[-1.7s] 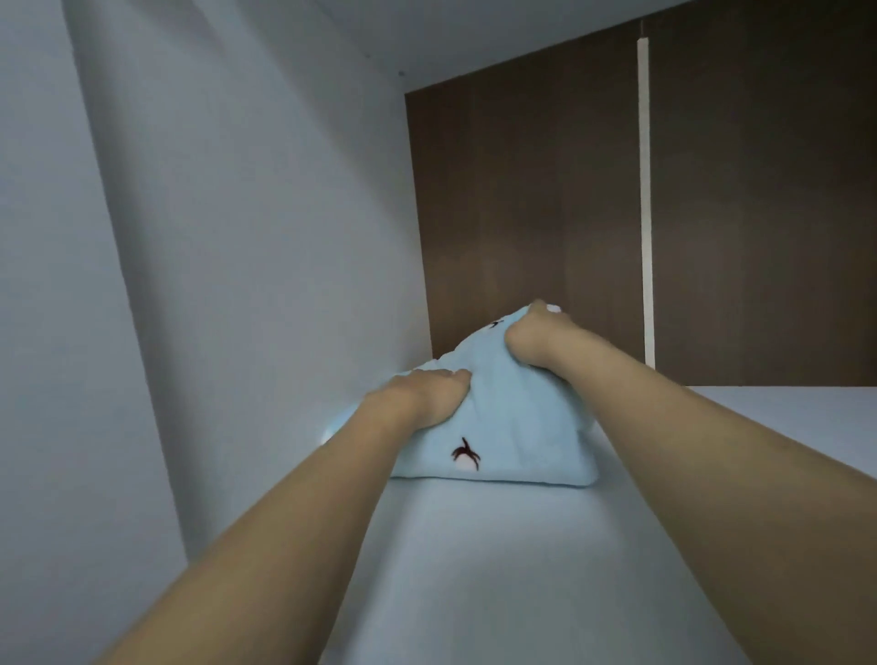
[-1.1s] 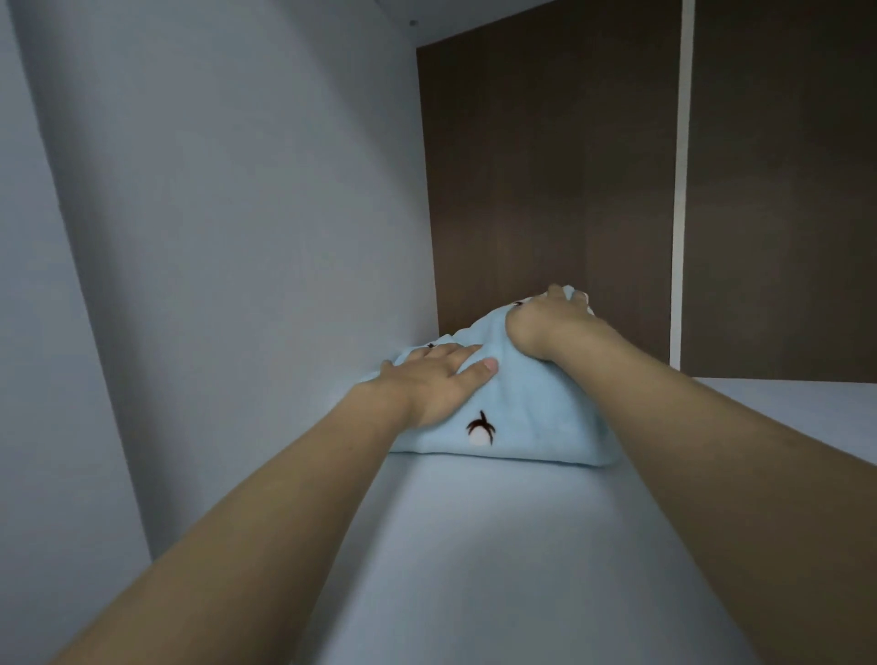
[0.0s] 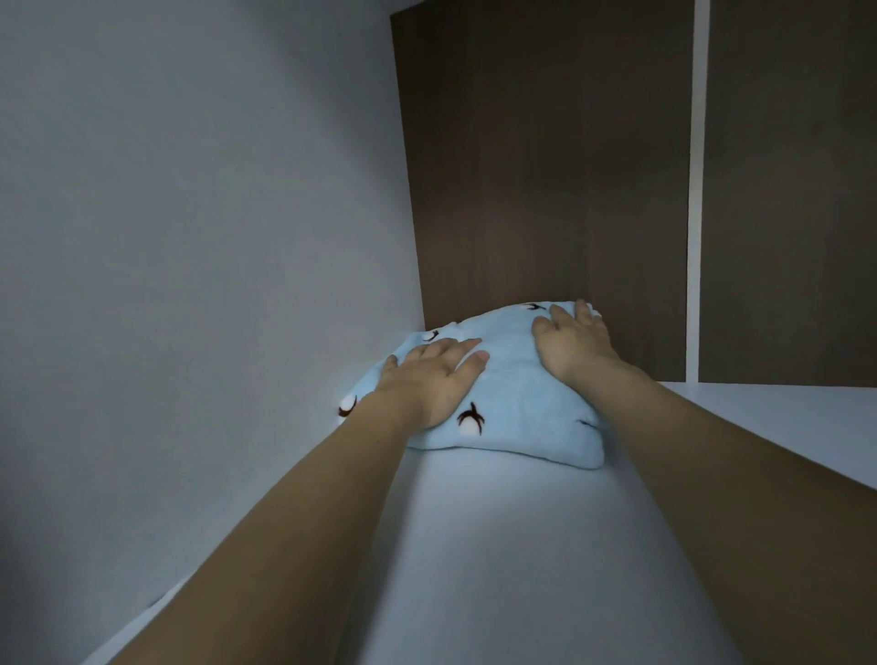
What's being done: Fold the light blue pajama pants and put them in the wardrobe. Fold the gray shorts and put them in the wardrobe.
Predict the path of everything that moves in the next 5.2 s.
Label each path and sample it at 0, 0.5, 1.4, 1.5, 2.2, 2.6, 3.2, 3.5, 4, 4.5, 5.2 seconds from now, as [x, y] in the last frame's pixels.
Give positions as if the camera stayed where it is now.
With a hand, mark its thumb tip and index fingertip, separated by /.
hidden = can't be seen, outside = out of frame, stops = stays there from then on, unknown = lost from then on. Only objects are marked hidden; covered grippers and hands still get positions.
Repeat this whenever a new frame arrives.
light blue pajama pants: [496, 387] [462, 397] [462, 397] [462, 397] hidden hidden hidden hidden hidden hidden hidden
left hand: [478, 350]/[475, 336] [449, 352]/[421, 293] unknown
right hand: [544, 319]/[552, 305] [557, 320]/[595, 277] unknown

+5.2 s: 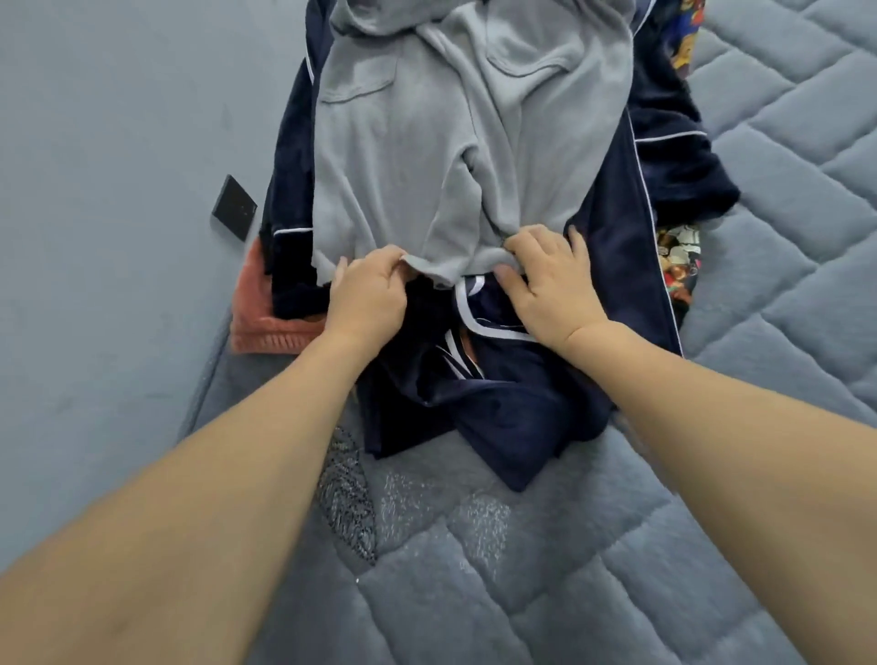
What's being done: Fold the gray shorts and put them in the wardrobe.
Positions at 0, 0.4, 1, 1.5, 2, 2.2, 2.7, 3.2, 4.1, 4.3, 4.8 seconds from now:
gray shorts: [466, 137] [567, 349] outside outside outside outside [807, 546] [807, 546] outside outside outside
left hand: [392, 261]/[408, 273] [611, 472]/[602, 489] outside [786, 616]/[758, 597] outside [811, 426]/[756, 392] [798, 466]/[780, 359] outside/[874, 441] outside outside outside
right hand: [500, 264]/[506, 257] [802, 460]/[789, 451] outside outside outside outside outside outside outside outside outside

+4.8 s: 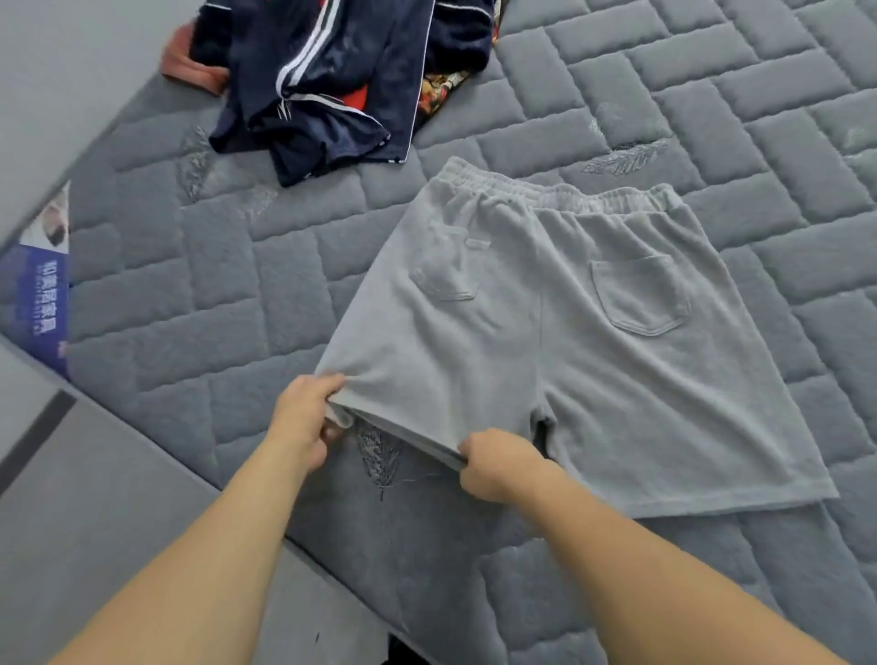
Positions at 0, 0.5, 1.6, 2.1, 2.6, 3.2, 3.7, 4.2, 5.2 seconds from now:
gray shorts: [555, 343] [546, 359] [665, 398] [639, 381] [646, 367] [652, 361] [639, 360] [626, 343] [635, 335]
left hand: [347, 382]/[338, 386] [375, 350]/[358, 361] [714, 338]/[733, 335] [650, 216]/[637, 175] [685, 193]/[674, 174] [686, 176]/[670, 172] [659, 193]/[649, 191] [635, 213]/[614, 209] [586, 206]/[591, 209]
right hand: [474, 464]/[471, 460] [404, 473]/[405, 447] [838, 474]/[815, 479] [709, 331]/[738, 322] [709, 304]/[714, 314] [750, 287]/[748, 300] [738, 289]/[730, 309] [688, 216]/[685, 222] [676, 206]/[692, 244]

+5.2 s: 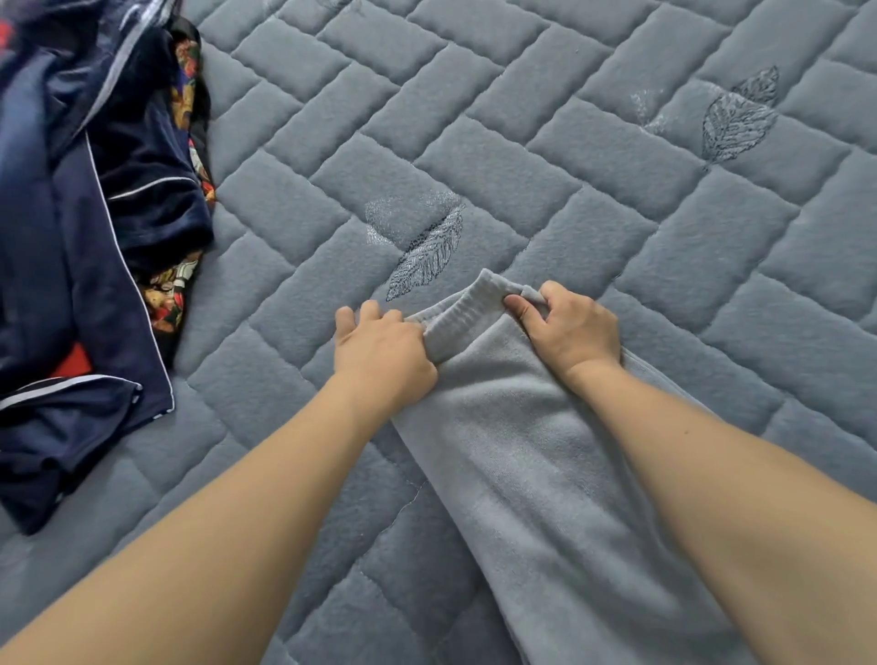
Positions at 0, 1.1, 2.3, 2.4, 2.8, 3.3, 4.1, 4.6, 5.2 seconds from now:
gray shorts: [555, 473] [605, 492] [702, 587] [673, 561] [676, 585] [649, 564] outside hidden hidden
left hand: [407, 355]/[416, 350] [414, 342]/[407, 324] outside outside [623, 493]/[628, 434] [683, 382]/[653, 402] outside unknown
right hand: [507, 294]/[551, 320] [516, 292]/[511, 287] [863, 574]/[825, 558] [788, 562]/[823, 554] [810, 577]/[854, 584] [818, 555]/[808, 573] outside unknown

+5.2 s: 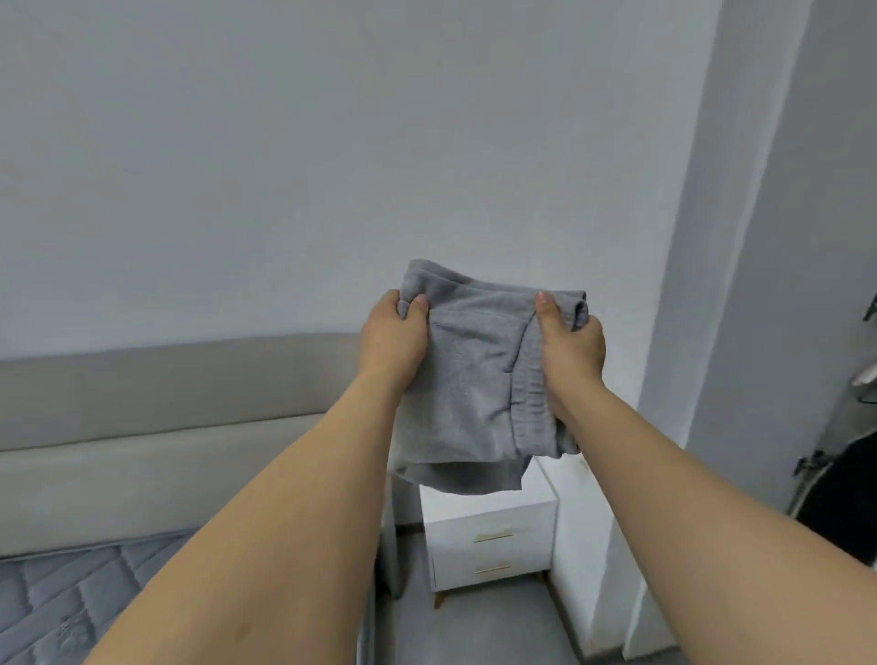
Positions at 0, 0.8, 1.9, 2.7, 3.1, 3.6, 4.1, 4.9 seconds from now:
gray shorts: [480, 377] outside outside outside outside outside outside outside
left hand: [419, 295]/[416, 321] outside outside outside outside outside outside outside
right hand: [544, 290]/[553, 316] outside outside outside outside outside outside outside

